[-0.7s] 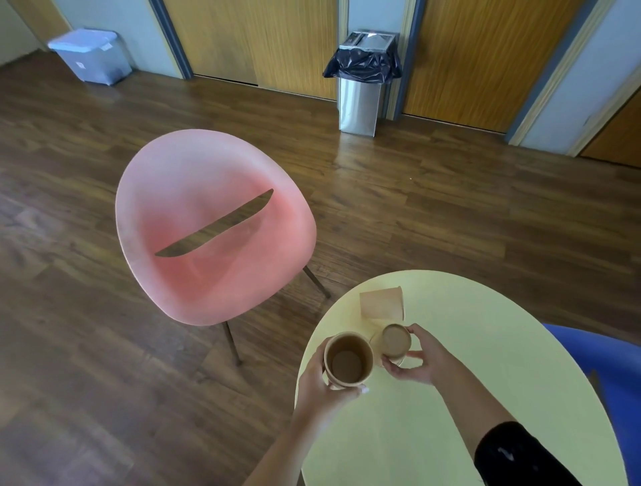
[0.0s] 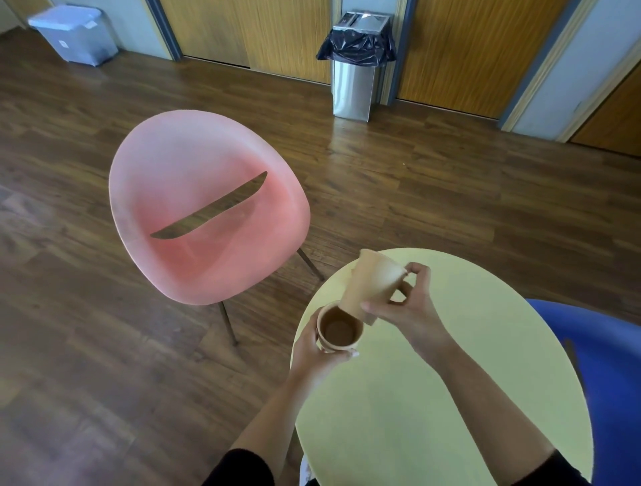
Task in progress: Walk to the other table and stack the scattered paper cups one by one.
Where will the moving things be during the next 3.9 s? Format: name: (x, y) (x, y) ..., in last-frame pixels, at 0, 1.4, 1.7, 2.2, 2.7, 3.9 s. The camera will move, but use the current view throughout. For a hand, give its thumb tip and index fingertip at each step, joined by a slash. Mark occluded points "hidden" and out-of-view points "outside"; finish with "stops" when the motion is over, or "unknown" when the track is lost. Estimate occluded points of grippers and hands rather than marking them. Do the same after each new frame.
stack of brown paper cups: (339, 329) (354, 316) (358, 309) (360, 310) (352, 315) (445, 344)
brown paper cup: (372, 286) (355, 311) (360, 305) (361, 305) hidden hidden
brown paper cup: (371, 276) (371, 276) (371, 276) (389, 256) (372, 288) (451, 336)
left hand: (358, 356)/(341, 314) (371, 343)/(351, 301) (376, 336)/(357, 293) (376, 337)/(357, 296) (380, 339)/(358, 297) (453, 377)/(441, 325)
right hand: (361, 307)/(396, 268) (391, 288)/(398, 250) (387, 297)/(385, 259) (390, 271)/(407, 241) (368, 301)/(374, 255) (430, 352)/(462, 313)

